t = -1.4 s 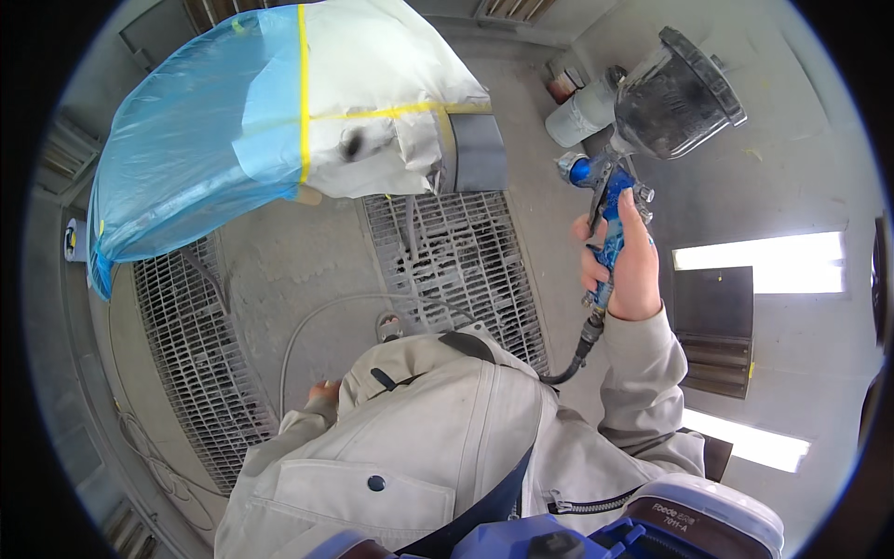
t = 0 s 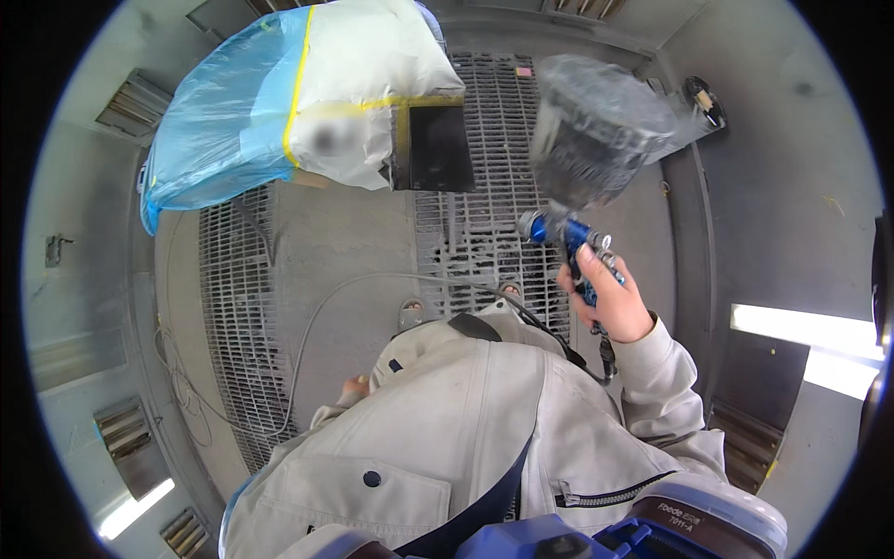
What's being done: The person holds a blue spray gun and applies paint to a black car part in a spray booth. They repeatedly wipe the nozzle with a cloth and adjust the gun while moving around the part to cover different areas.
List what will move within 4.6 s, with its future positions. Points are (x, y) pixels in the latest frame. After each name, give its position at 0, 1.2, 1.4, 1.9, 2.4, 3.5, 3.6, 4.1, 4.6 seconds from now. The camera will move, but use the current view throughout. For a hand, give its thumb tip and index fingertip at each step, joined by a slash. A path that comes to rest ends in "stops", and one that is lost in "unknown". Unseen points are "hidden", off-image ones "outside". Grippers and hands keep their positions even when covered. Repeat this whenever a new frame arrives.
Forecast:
blue spray gun with paint cup: (570, 224) (582, 179) (608, 141) (576, 124) (561, 89) (563, 103) (567, 109) (564, 126) (559, 137)
pale yellow cloth: (359, 379) (407, 410) (397, 410) (456, 428) (562, 457) (594, 467) (595, 466) (597, 473) (604, 448)
left hand: (372, 375)/(365, 375) (421, 396)/(414, 406) (407, 401)/(402, 413) (472, 419)/(461, 431) (574, 444)/(567, 451) (601, 456)/(594, 459) (603, 456)/(597, 459) (604, 463)/(598, 465) (610, 438)/(606, 442)
right hand: (579, 245)/(573, 268) (609, 189)/(575, 215) (634, 152)/(593, 174) (595, 127)/(571, 149) (578, 94)/(575, 130) (579, 97)/(577, 137) (583, 104)/(586, 146) (578, 120)/(584, 159) (572, 134)/(581, 163)

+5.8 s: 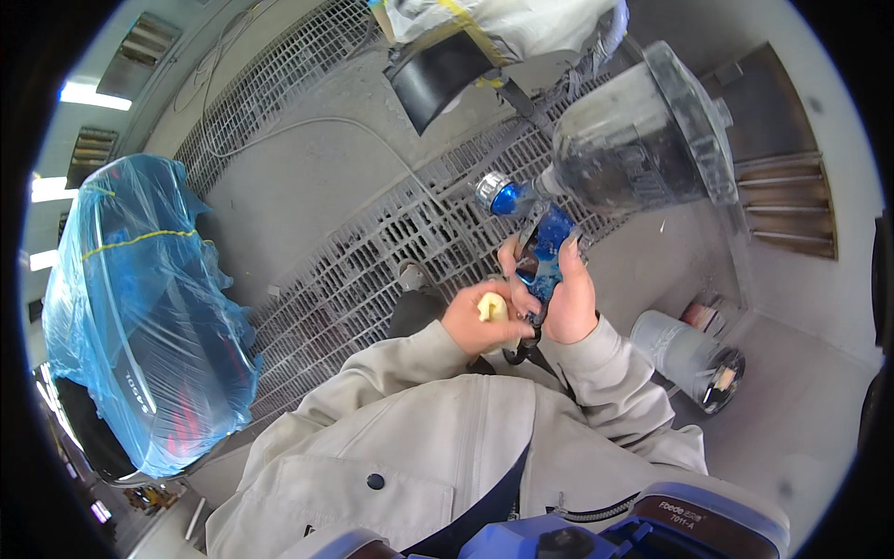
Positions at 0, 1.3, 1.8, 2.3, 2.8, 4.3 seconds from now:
blue spray gun with paint cup: (552, 210) (574, 129) (585, 132) (577, 131) (551, 126) (551, 140)
pale yellow cloth: (493, 312) (446, 208) (450, 164) (456, 141) (431, 156) (431, 142)
left hand: (527, 335)/(524, 315) (443, 181)/(441, 176) (440, 152)/(441, 136) (445, 116)/(445, 110) (417, 122)/(419, 112) (422, 108)/(411, 87)
right hand: (575, 235)/(512, 257) (628, 141)/(542, 121) (626, 143)/(552, 117) (618, 156)/(539, 138) (597, 157)/(523, 133) (597, 172)/(521, 171)

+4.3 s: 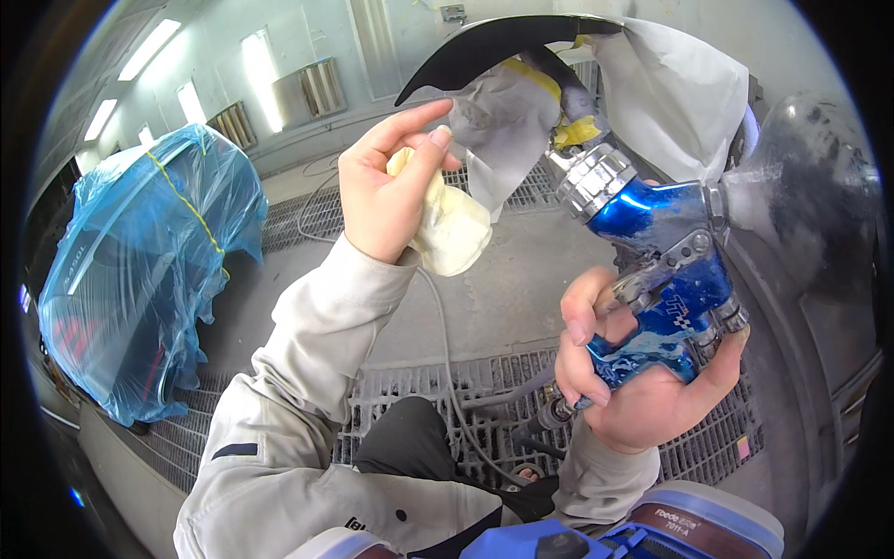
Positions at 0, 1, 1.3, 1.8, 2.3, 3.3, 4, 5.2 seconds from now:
blue spray gun with paint cup: (677, 231) (667, 228) (667, 241) (689, 239) (696, 239) (613, 271) (621, 254) (618, 238)
pale yellow cloth: (446, 224) (457, 256) (442, 282) (424, 423) (416, 436) (431, 438) (424, 436) (382, 163)
left hand: (446, 137)/(447, 107) (443, 152)/(428, 96) (432, 196)/(436, 158) (467, 412)/(457, 410) (439, 420)/(432, 418) (453, 417)/(444, 415) (444, 412)/(437, 410) (454, 75)/(364, 71)
right hand: (757, 335)/(599, 304) (752, 330)/(599, 289) (746, 348)/(603, 327) (750, 354)/(624, 328) (752, 354)/(622, 318) (692, 386)/(588, 243) (700, 363)/(571, 253) (711, 344)/(564, 325)

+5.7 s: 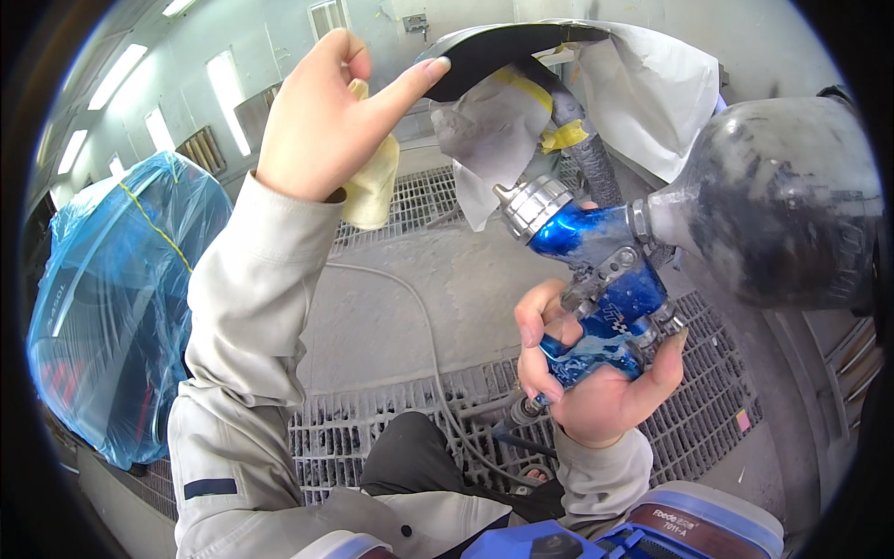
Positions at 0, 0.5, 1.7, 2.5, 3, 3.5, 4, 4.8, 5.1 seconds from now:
blue spray gun with paint cup: (608, 243) (612, 235) (604, 231) (602, 232) (604, 239) (657, 237) (629, 259) (605, 259) (583, 249)
pale yellow cloth: (370, 179) (358, 200) (364, 190) (365, 193) (368, 200) (379, 212) (390, 246) (458, 424) (457, 429)
left hand: (433, 78)/(347, 94) (427, 90)/(331, 102) (427, 80)/(339, 117) (421, 88)/(343, 128) (404, 85)/(351, 135) (352, 127)/(352, 115) (401, 180)/(353, 97) (505, 408)/(518, 396) (498, 407)/(513, 395)
right hand: (705, 330)/(567, 329) (704, 322)/(569, 327) (705, 315)/(567, 324) (706, 319)/(564, 323) (706, 326)/(564, 332) (726, 340)/(594, 313) (710, 332)/(611, 227) (693, 349)/(566, 241) (681, 333)/(542, 240)

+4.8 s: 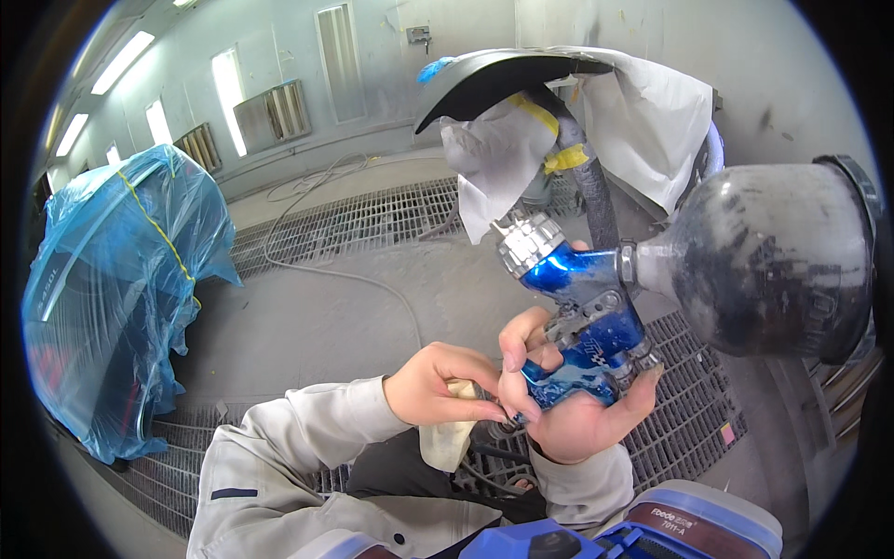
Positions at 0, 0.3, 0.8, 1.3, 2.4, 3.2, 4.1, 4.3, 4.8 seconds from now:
blue spray gun with paint cup: (594, 282) (573, 272) (589, 273) (575, 280) (608, 290) (700, 271) (740, 245) (787, 218) (736, 242)
pale yellow cloth: (447, 433) (446, 438) (460, 442) (460, 444) (448, 452) (398, 470) (409, 479) (398, 476) (378, 481)
left hand: (493, 419)/(506, 408) (486, 418)/(500, 406) (495, 413)/(507, 401) (496, 414)/(506, 404) (479, 402)/(487, 400) (436, 460)/(423, 454) (443, 463)/(421, 461) (434, 459)/(407, 457) (420, 465)/(383, 460)
right hand: (674, 370)/(557, 263) (663, 354)/(535, 262) (672, 355)/(551, 257) (671, 358)/(541, 261) (657, 379)/(592, 265) (748, 372)/(641, 287) (844, 327)/(710, 210) (855, 318)/(771, 222) (808, 336)/(694, 263)

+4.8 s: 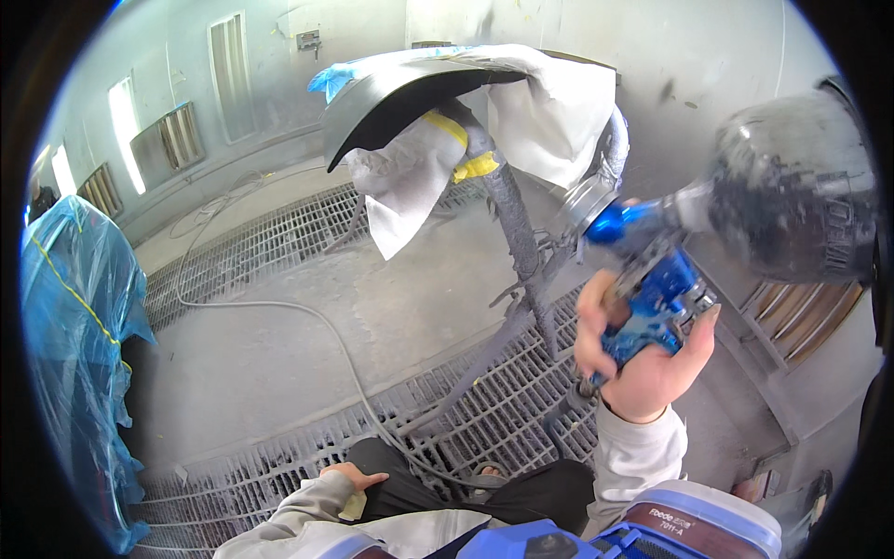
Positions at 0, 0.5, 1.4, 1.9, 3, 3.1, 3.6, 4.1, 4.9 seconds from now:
blue spray gun with paint cup: (654, 235) (591, 251) (582, 199) (550, 234) (637, 252) (642, 238) (701, 261) (780, 135) hidden
pale yellow cloth: (352, 504) (330, 521) hidden hidden hidden hidden hidden hidden outside
grey air hose: (316, 313) (316, 313) (316, 313) (316, 313) (316, 313) (316, 313) (316, 313) (316, 313) (154, 250)
left hand: (385, 479)/(349, 483) (361, 491)/(323, 490) (364, 513)/(320, 510) (364, 516)/(324, 519) (408, 540)/(353, 486) (413, 554)/(365, 498) outside unknown
right hand: (733, 307)/(614, 259) (666, 278)/(562, 254) (637, 219)/(565, 202) (615, 232)/(535, 234) (676, 274)/(605, 254) (681, 255)/(607, 255) (764, 272)/(675, 329) (851, 139)/(824, 274) unknown

